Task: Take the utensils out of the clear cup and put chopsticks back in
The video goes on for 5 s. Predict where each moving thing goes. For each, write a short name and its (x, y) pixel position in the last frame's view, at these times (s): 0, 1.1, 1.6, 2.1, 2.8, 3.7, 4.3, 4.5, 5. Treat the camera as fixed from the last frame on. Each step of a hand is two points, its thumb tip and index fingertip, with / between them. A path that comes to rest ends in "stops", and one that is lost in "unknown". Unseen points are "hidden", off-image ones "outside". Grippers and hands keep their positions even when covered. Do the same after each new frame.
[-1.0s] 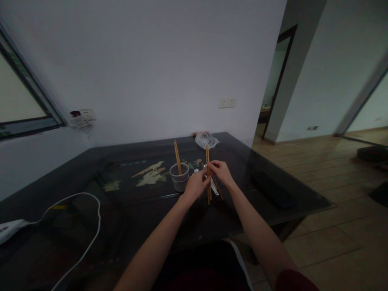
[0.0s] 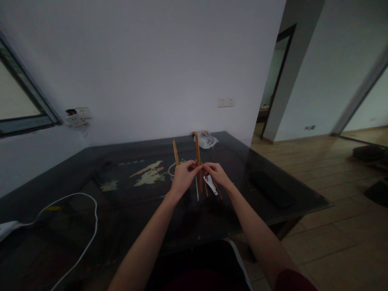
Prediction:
pair of wooden chopsticks: (199, 164) (184, 173) (184, 172) (184, 172) (154, 151) (170, 154) (173, 160) stops
left hand: (201, 167)/(200, 167) (186, 175)/(186, 174) (185, 173)/(185, 171) (185, 174)/(184, 173) (157, 148)/(157, 148) (171, 149)/(171, 150) (174, 157)/(173, 158) stops
right hand: (202, 166)/(200, 173) (186, 193)/(187, 194) (186, 193)/(188, 193) (186, 193)/(187, 193) (193, 172)/(193, 167) (177, 188)/(181, 170) stops

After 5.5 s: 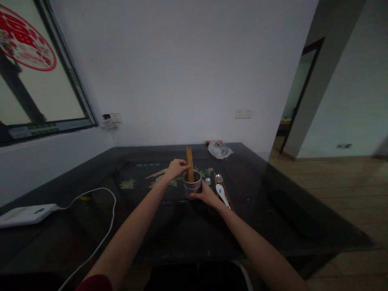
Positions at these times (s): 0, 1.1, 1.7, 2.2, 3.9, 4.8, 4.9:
single light wooden chopstick: (216, 187) (216, 187) (216, 187) (216, 187) (210, 189) (197, 181) (193, 179)
left hand: (191, 166)/(189, 168) (179, 175)/(181, 176) (175, 173)/(177, 173) (192, 190)/(195, 193) (207, 212)/(208, 213) (207, 194)/(210, 201) (205, 191)/(209, 198)
right hand: (190, 196)/(194, 179) (191, 196)/(195, 180) (197, 198)/(198, 178) (216, 179)/(215, 178) (215, 193)/(218, 192) (208, 178)/(210, 185) (205, 180)/(207, 185)

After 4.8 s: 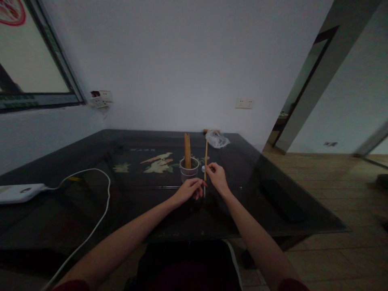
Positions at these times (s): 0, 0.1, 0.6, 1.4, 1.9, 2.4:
single light wooden chopstick: (206, 163) (203, 161) (203, 160) (229, 168) (226, 179) (225, 180)
left hand: (204, 180)/(206, 187) (202, 177)/(205, 184) (204, 181)/(202, 188) (205, 188)/(204, 197) stops
right hand: (206, 166)/(207, 172) (203, 167)/(204, 172) (204, 164)/(203, 164) (226, 162)/(227, 164) (223, 174)/(224, 173) (221, 175)/(223, 173)

